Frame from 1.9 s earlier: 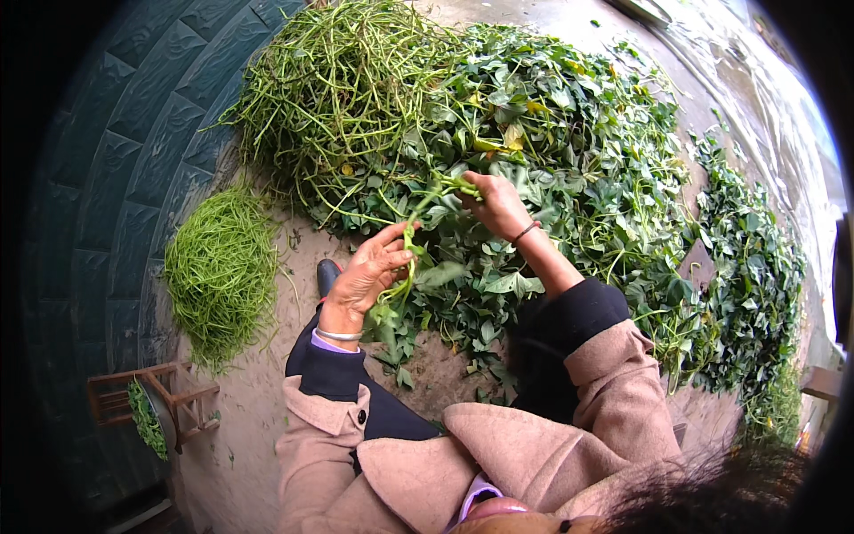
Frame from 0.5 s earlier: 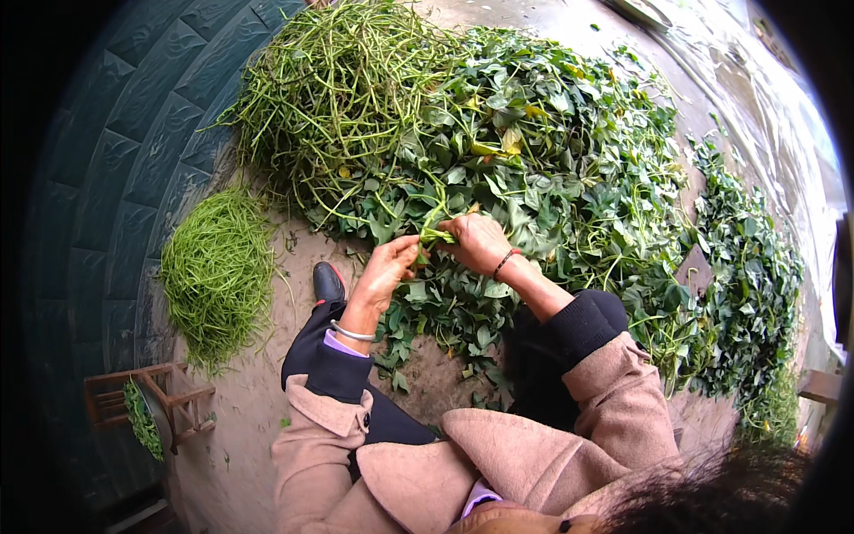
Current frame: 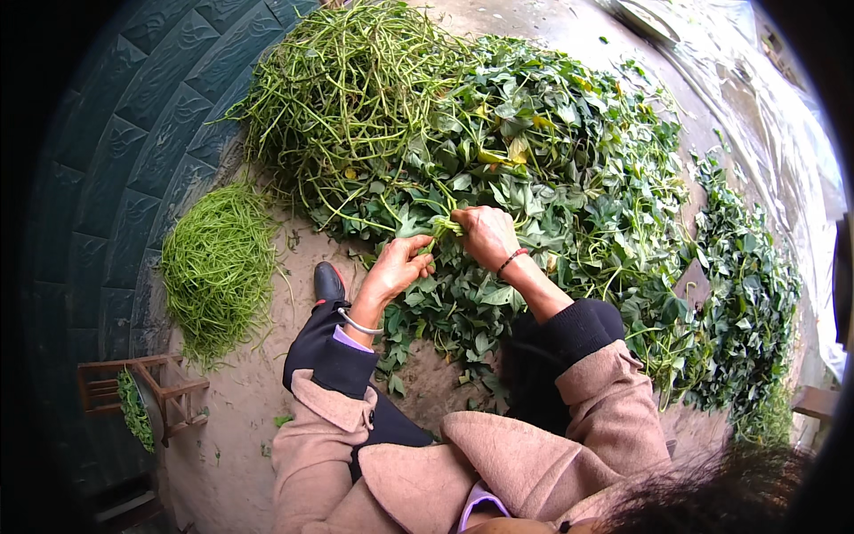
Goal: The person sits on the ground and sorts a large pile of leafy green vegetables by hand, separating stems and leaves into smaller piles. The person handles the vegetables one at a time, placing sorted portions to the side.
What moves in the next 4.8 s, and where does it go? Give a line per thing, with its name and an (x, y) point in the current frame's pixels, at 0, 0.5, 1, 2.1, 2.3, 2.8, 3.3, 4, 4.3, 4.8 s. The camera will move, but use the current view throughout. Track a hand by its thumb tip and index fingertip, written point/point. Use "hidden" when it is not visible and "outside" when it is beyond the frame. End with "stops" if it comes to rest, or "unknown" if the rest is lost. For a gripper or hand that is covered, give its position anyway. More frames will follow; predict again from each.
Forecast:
bunch of green leaf stalks: (447, 226) (477, 199) (446, 229) (433, 248) (430, 254) (484, 187) (428, 248) (441, 234) (459, 222) (448, 233)
long leafy green vine: (430, 243) (368, 240) (386, 241) (394, 227) (394, 230) (367, 243) (397, 256) (404, 242) stops
left hand: (430, 257)/(431, 240) (365, 235)/(374, 227) (369, 227)/(382, 222) (404, 240)/(399, 209) (406, 244)/(402, 215) (377, 233)/(391, 216) (402, 236)/(409, 223) (412, 249)/(418, 251) (394, 250)/(405, 255) (402, 247)/(417, 258)
right hand: (461, 230)/(459, 227) (461, 202)/(457, 206) (429, 245)/(420, 240) (442, 251)/(432, 233) (441, 255)/(430, 241) (473, 194)/(466, 189) (410, 260)/(402, 259) (455, 234)/(447, 224) (477, 218)/(468, 210) (422, 233)/(434, 249)

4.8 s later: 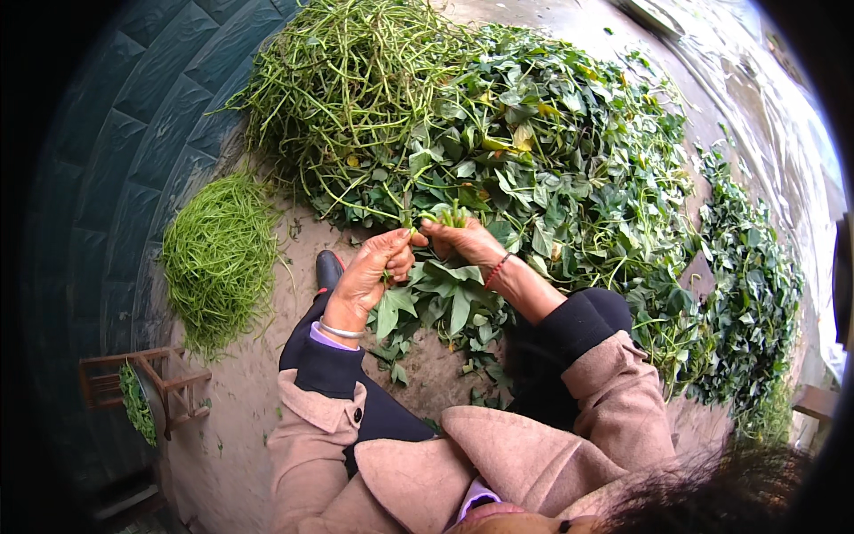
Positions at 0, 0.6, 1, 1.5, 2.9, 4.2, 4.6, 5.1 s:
bunch of green leaf stalks: (451, 220) (465, 214) (467, 209) (460, 218) (450, 251) (452, 239) (438, 243) (416, 253)
long leafy green vine: (407, 230) (428, 238) (425, 245) (424, 245) (319, 187) hidden hidden hidden
left hand: (404, 234)/(419, 246) (422, 245)/(428, 261) (418, 247)/(434, 253) (417, 250)/(425, 260) (271, 156)/(293, 154) (330, 268)/(333, 226) (417, 229)/(438, 214) (401, 241)/(402, 195)
right hand: (424, 221)/(437, 237) (434, 217)/(446, 229) (440, 212)/(451, 228) (432, 226)/(443, 238) (438, 271)/(438, 268) (431, 243)/(428, 257) (425, 249)/(423, 231) (412, 253)/(408, 234)

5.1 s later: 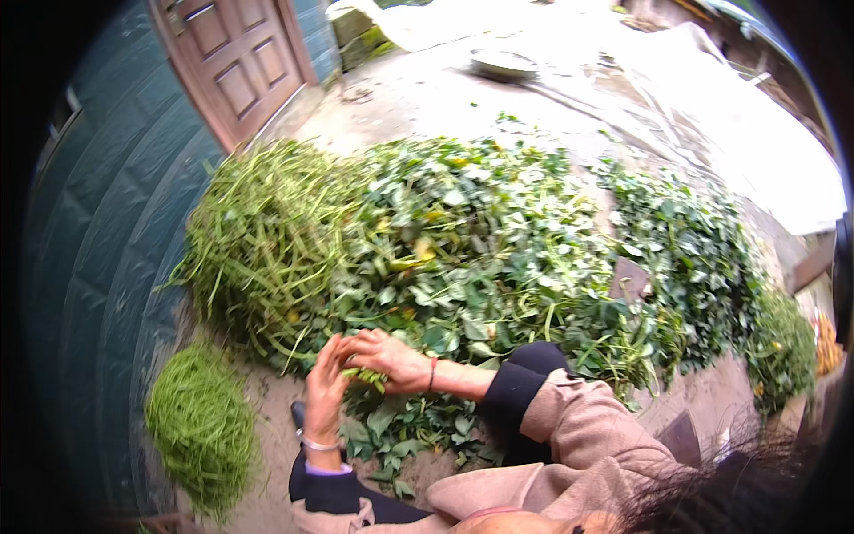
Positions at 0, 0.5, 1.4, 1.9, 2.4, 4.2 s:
bunch of green leaf stalks: (366, 378) (373, 402) (389, 397) (376, 362) (340, 373) (338, 370)
left hand: (350, 372)/(339, 335) (350, 370)/(343, 338) (422, 423)/(420, 405) (394, 381)/(397, 379) (352, 363)/(362, 360) (343, 361)/(364, 365)
right hand: (363, 379)/(354, 364) (383, 403)/(359, 391) (389, 419)/(380, 421) (372, 378)/(347, 348) (388, 380)/(377, 372) (373, 382)/(371, 375)

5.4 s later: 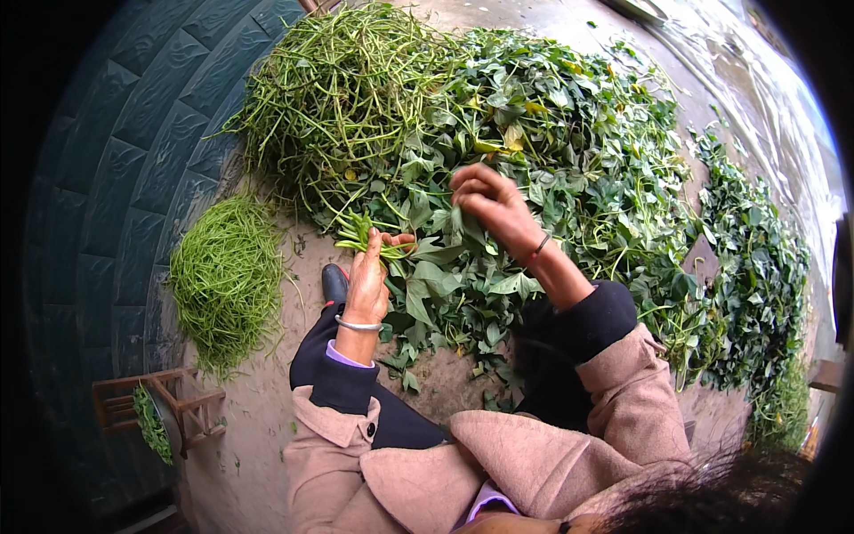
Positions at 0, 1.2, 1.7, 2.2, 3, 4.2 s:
bunch of green leaf stalks: (367, 240) (378, 238) (385, 242) (362, 233) (369, 238) (355, 240)
left hand: (371, 229)/(394, 241) (380, 227)/(412, 230) (391, 233)/(408, 244) (364, 227)/(385, 235) (373, 227)/(393, 232) (358, 225)/(382, 229)
right hand: (461, 203)/(453, 194) (417, 271)/(415, 257) (433, 253)/(430, 248) (434, 228)/(433, 230) (416, 261)/(422, 255) (406, 272)/(408, 280)

